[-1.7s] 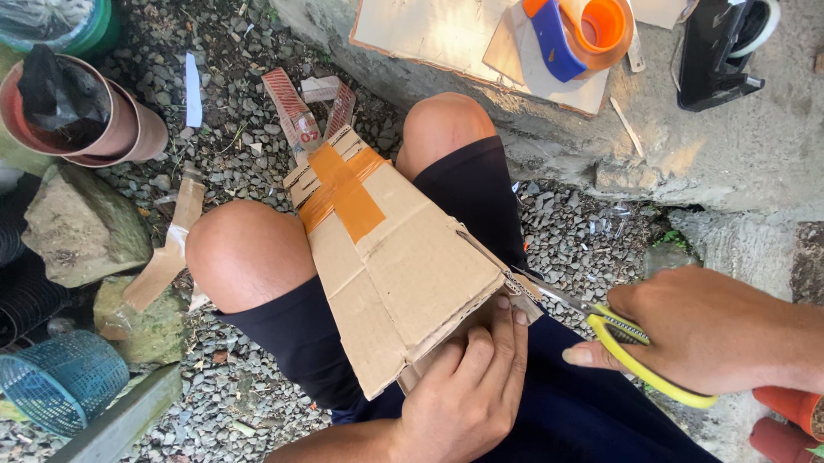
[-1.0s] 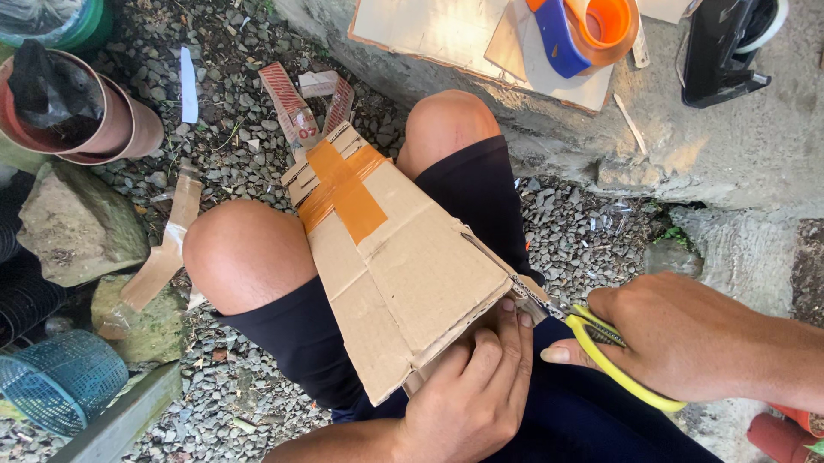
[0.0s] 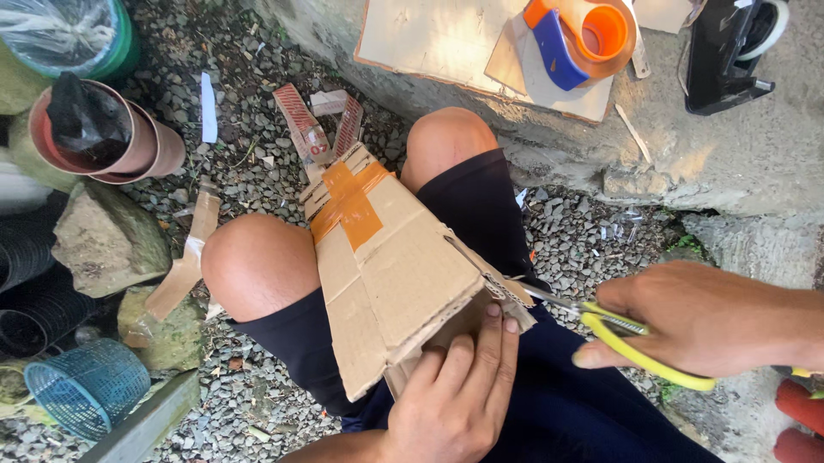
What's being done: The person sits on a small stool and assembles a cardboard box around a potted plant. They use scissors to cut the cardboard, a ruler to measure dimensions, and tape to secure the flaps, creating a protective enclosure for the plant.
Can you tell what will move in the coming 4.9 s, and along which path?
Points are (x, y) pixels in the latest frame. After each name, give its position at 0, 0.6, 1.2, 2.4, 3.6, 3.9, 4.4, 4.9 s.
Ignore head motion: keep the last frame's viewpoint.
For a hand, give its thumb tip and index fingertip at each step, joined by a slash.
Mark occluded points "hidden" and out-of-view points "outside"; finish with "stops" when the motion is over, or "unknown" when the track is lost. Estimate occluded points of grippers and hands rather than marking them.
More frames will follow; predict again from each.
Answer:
brown cardboard box: (406, 280) (408, 274) (408, 274) (395, 268) (416, 303) (421, 291) (397, 293) (405, 278)
yellow-handled scissors: (586, 311) (557, 178) (475, 68) (460, 38) stops
left hand: (493, 378)/(503, 318) (428, 410)/(415, 394) (263, 347)/(265, 320) (325, 294)/(339, 246) (439, 378)/(345, 254) (376, 440)/(322, 274) (322, 366)/(298, 217) (361, 352)/(364, 225)
right hand: (584, 359)/(634, 343) (530, 200)/(526, 175) (476, 88)/(490, 72) (428, 245)/(382, 177) (437, 238)/(323, 240) (497, 208)/(419, 166) (461, 372)/(460, 342) (477, 330)/(463, 295)

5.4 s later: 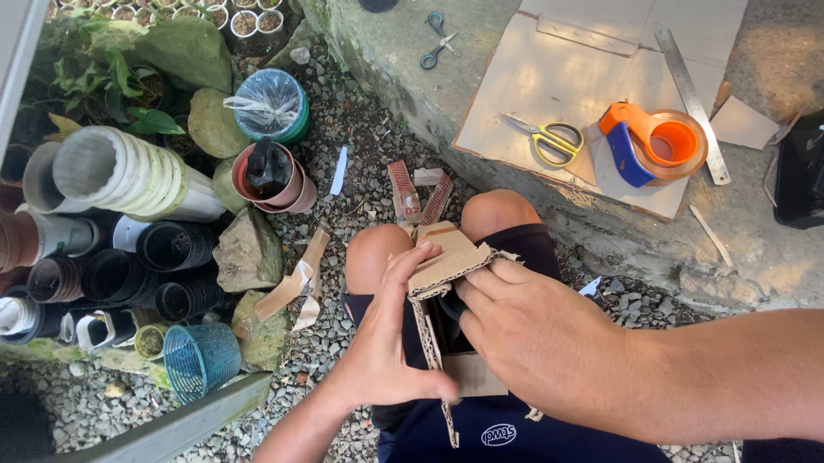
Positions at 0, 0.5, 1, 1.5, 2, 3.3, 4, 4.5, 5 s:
brown cardboard box: (453, 302) (450, 310) (454, 302) (460, 298) (460, 297) (454, 294) (457, 297) (461, 282) (467, 286)
left hand: (449, 394)/(426, 249) (449, 391)/(423, 256) (449, 402)/(425, 262) (451, 407)/(426, 266) (423, 373)/(408, 274) (388, 356)/(408, 308) (382, 357)/(395, 299) (386, 366)/(399, 305) (392, 369)/(407, 318)
right hand: (497, 358)/(483, 318) (490, 366)/(468, 320) (491, 366)/(469, 330) (505, 382)/(486, 341) (501, 372)/(481, 329) (499, 373)/(468, 324) (492, 371)/(481, 323) (490, 362)/(483, 331) (490, 375)/(477, 337)

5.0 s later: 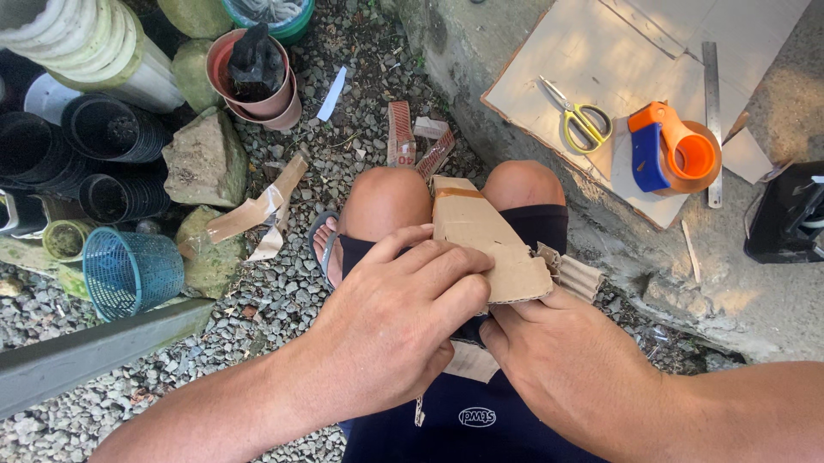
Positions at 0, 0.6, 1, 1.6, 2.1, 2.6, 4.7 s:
brown cardboard box: (500, 268) (523, 275) (544, 286) (481, 287) (458, 283) (480, 281) (466, 248)
left hand: (438, 343)/(485, 291) (479, 326)/(504, 261) (497, 264)/(513, 236) (460, 235)/(496, 196) (440, 220)/(474, 185) (448, 219)/(476, 197) (449, 185)/(448, 182)
right hand: (515, 364)/(506, 322) (541, 384)/(540, 349) (629, 307)/(638, 276) (470, 336)/(508, 283) (464, 319)/(495, 258) (485, 306)/(496, 258) unknown

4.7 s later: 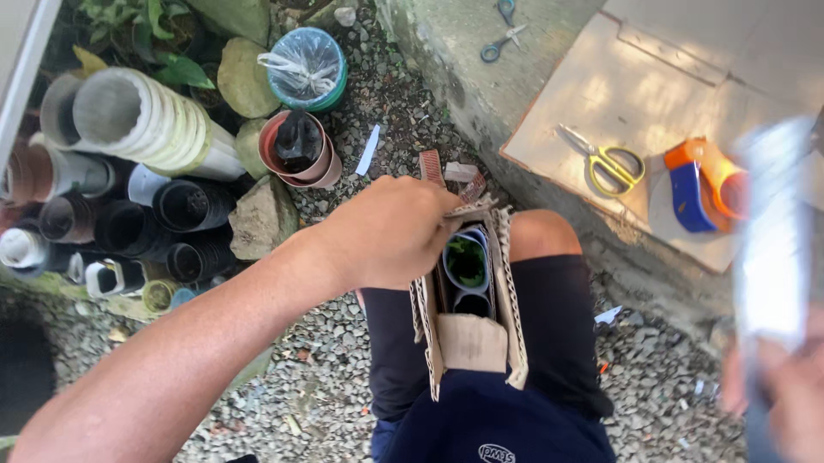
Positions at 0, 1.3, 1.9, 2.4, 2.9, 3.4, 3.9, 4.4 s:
brown cardboard box: (469, 289) (499, 303) (494, 297) (498, 297) (498, 301) (499, 299) (498, 301) (500, 309)
steel ruler: hidden outside (572, 436) (558, 426) (564, 424) (580, 426) (575, 425) (582, 433)
left hand: (446, 231)/(448, 227) (496, 235)/(493, 217) (484, 229)/(467, 227) (484, 229)/(474, 229) (475, 233)/(465, 232) (482, 227)/(470, 236) (479, 233)/(464, 236) (497, 245)/(479, 236)

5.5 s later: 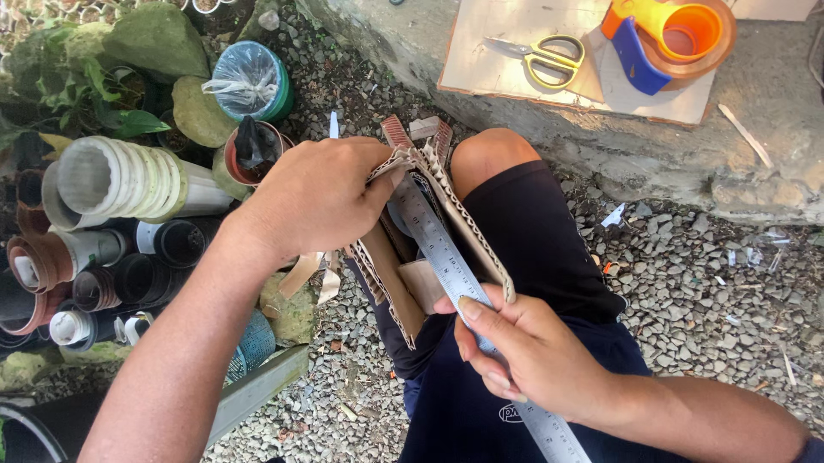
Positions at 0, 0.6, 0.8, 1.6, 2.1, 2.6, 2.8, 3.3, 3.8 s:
steel ruler: (479, 313) (487, 311) (492, 313) (492, 320) (485, 320) (473, 318) (471, 311) (473, 310) (459, 309)
left hand: (397, 175)/(379, 184) (399, 175)/(377, 185) (400, 177)/(379, 187) (405, 187)/(402, 175) (403, 183)/(388, 194) (397, 193)/(400, 182) (384, 210)/(391, 157) (347, 231)/(358, 184) (350, 223)/(362, 183)
right hand: (473, 308)/(441, 315) (484, 313)/(449, 314) (485, 312)/(454, 312) (482, 306)/(455, 315) (482, 319)/(452, 328) (466, 312)/(439, 323) (468, 309)/(440, 320) (472, 312)/(442, 321) (462, 314)/(434, 322)

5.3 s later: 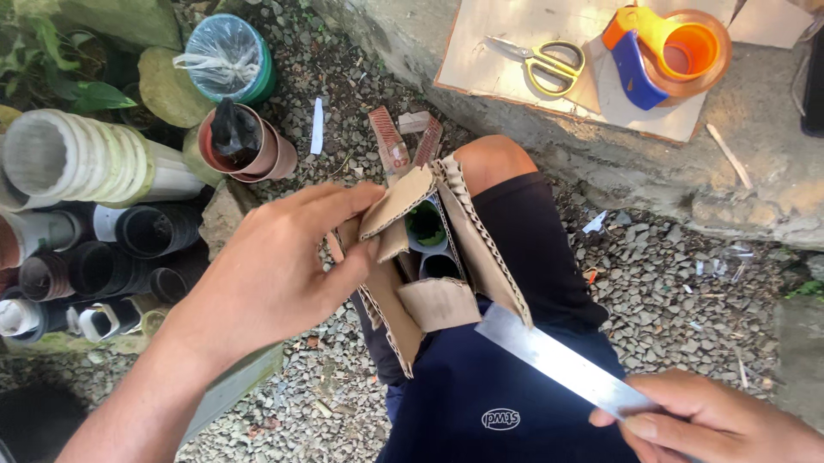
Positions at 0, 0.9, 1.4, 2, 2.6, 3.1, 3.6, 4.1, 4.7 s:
brown cardboard box: (431, 257) (430, 247) (450, 268) (420, 237) (398, 226) (399, 227) (396, 226) (398, 227) (406, 234)
steel ruler: (618, 399) outside (517, 7) stops
left hand: (364, 250)/(381, 197) (300, 298)/(301, 243) (513, 336)/(482, 280) (395, 272)/(351, 152) (349, 231)/(346, 164) (351, 238)/(344, 165) (344, 233)/(343, 174) (350, 237)/(344, 179) (353, 269)/(369, 215)
right hand: (630, 427)/(601, 424) (573, 35)/(584, 18) (516, 71)/(498, 46) (487, 310)/(451, 262) (448, 274)/(443, 254) (445, 307)/(444, 288) (445, 275)/(432, 244) (453, 278)/(435, 246) (459, 296)/(436, 266)

